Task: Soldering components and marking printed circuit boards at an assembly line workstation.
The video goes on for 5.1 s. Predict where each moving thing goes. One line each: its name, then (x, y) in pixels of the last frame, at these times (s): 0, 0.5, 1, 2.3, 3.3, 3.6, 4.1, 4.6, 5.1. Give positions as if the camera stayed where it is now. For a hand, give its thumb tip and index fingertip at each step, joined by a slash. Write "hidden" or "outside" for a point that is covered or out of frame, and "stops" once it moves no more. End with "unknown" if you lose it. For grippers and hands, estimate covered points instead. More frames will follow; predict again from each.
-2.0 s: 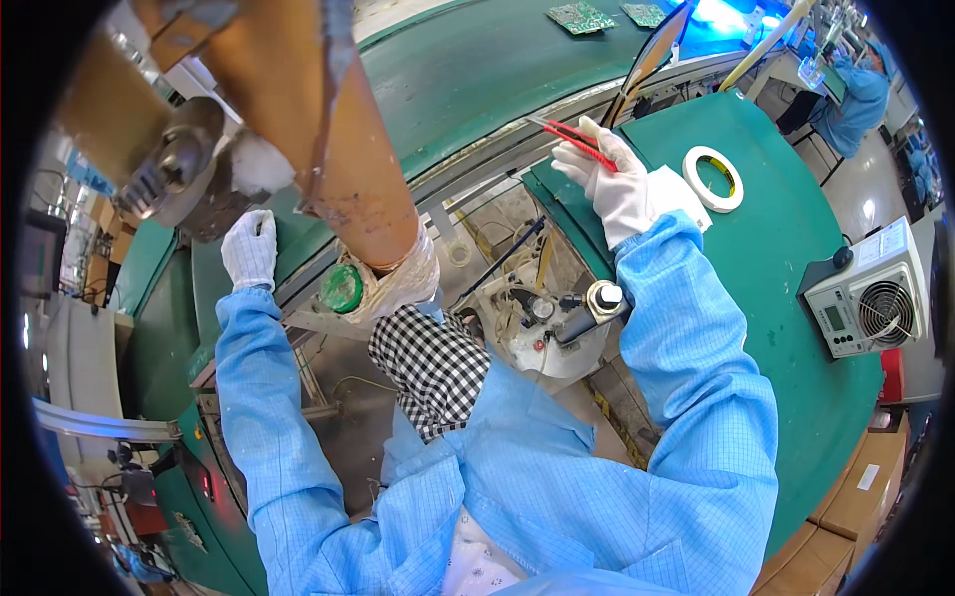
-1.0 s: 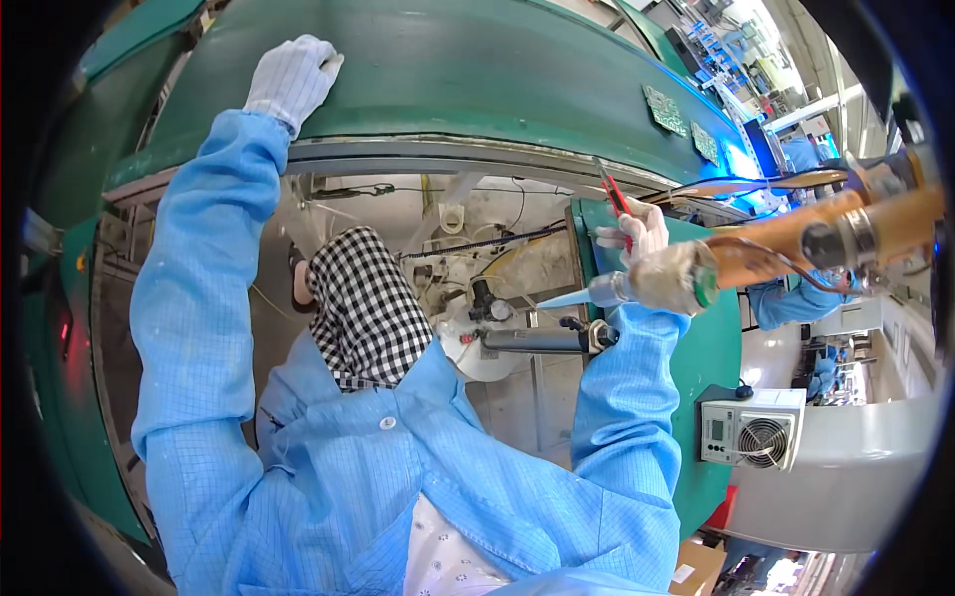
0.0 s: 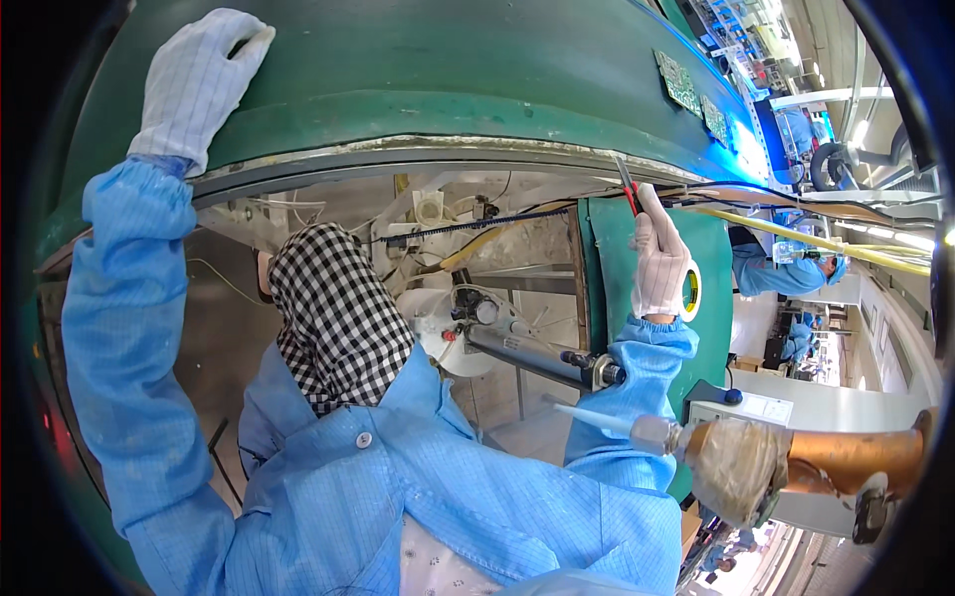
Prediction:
red-handled tweezers: (630, 191) (613, 183) (573, 202) (627, 190) (635, 192) (605, 186) (581, 188) (577, 186) (547, 176)
left hand: (250, 41)/(246, 31) (237, 36)/(224, 32) (243, 40)/(238, 30) stops
right hand: (637, 211)/(643, 186) (630, 208)/(635, 183) (602, 223)/(600, 193) (639, 211)/(645, 187) (644, 215)/(649, 190) (619, 212)/(623, 186) (601, 213)/(604, 181) (601, 211)/(603, 179) (567, 207)/(567, 170)

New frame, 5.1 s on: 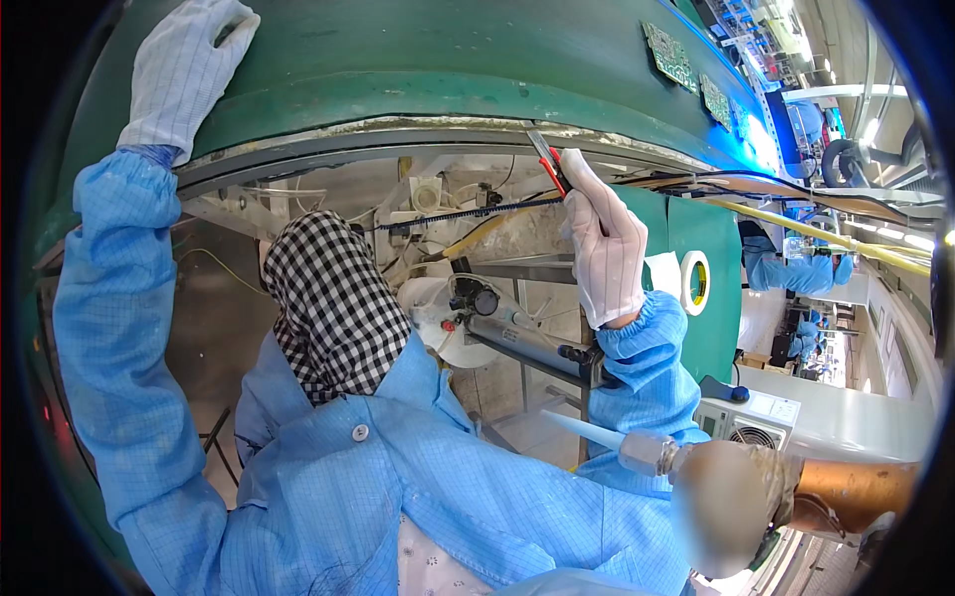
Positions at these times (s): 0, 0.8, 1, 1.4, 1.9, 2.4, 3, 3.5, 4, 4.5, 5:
red-handled tweezers: (551, 162) (629, 175) (599, 170) (575, 170) (678, 143) (675, 169) (613, 164) (582, 199) (568, 175) (546, 171) (557, 177)
left hand: (241, 26)/(234, 17) (369, 63)/(382, 7) (511, 138)/(526, 111) (541, 123)/(542, 112) (549, 114)/(586, 71) (603, 70)/(597, 35) outside outside outside outside outside
right hand: (572, 195)/(572, 157) (637, 199)/(642, 172) (620, 199)/(625, 168) (606, 200)/(608, 163) (692, 172)/(702, 142) (682, 187)/(682, 165) (628, 197)/(639, 160) (586, 232)/(592, 208) (573, 207)/(593, 173) (549, 203)/(567, 164) (561, 202)/(580, 165)

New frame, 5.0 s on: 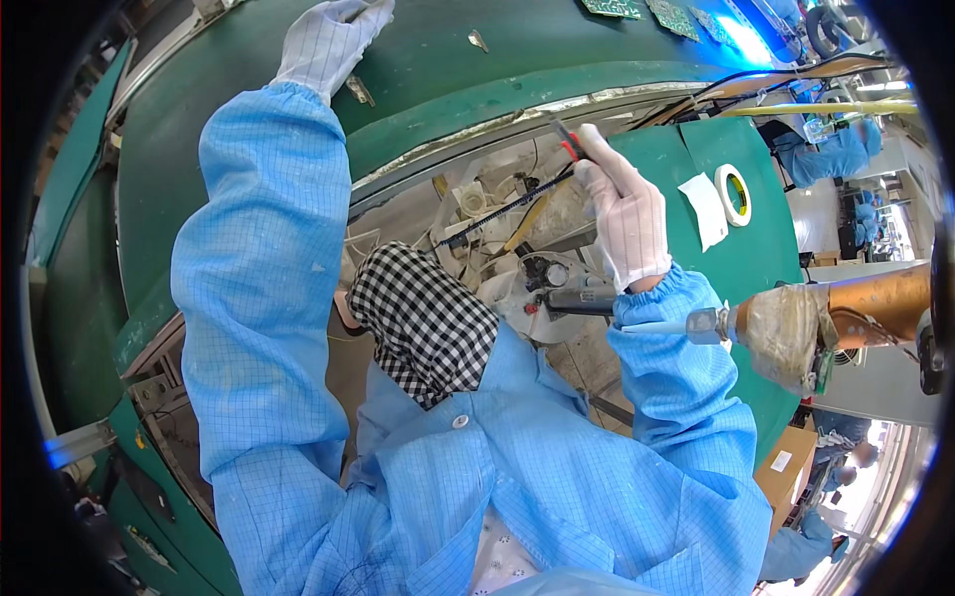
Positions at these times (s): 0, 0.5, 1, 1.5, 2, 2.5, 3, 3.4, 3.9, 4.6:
red-handled tweezers: (571, 145) (529, 146) (531, 151) (471, 169) (549, 141) (535, 148) (490, 161) (512, 156) (412, 186) (329, 233)
left hand: (391, 6)/(368, 17) (425, 23)/(418, 16) (496, 119)/(503, 103) (472, 58)/(477, 41) (351, 10)/(335, 18) outside outside outside/(331, 3) (357, 163)/(372, 92) (240, 89)/(198, 66)
right hand: (582, 164)/(586, 127) (549, 174)/(551, 135) (553, 178)/(553, 138) (497, 197)/(493, 155) (565, 167)/(566, 130) (547, 171)/(549, 133) (516, 183)/(517, 147) (519, 183)/(518, 145) (439, 212)/(429, 171) (365, 259)/(351, 218)

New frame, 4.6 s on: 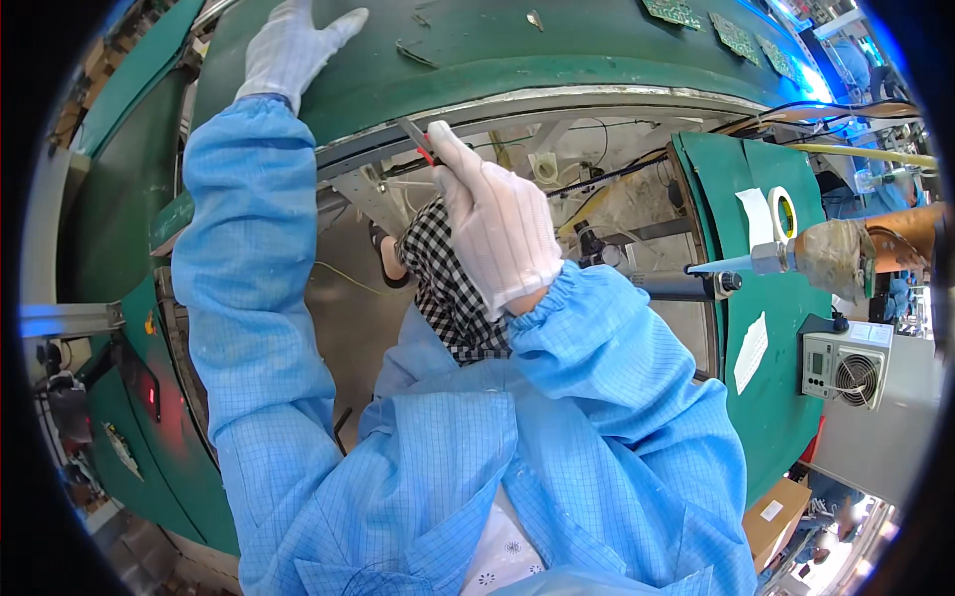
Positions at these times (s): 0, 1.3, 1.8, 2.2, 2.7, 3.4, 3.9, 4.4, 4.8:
red-handled tweezers: (422, 148) (451, 146) (451, 140) (486, 129) (371, 191) (393, 151) (385, 157) (351, 164) (332, 169)
left hand: (358, 9)/outside (234, 100)/(218, 91) (241, 97)/(224, 89) (236, 99)/(220, 92) (237, 97)/(220, 91) (232, 97)/(216, 93) (232, 100)/(219, 93) (233, 98)/(218, 91) (255, 94)/(255, 78)
right hand: (452, 178)/(446, 139) (464, 174)/(468, 130) (462, 166)/(469, 128) (489, 150)/(496, 119) (399, 201)/(395, 169) (419, 171)/(417, 134) (402, 178)/(399, 138) (367, 187)/(364, 145) (349, 189)/(344, 151)

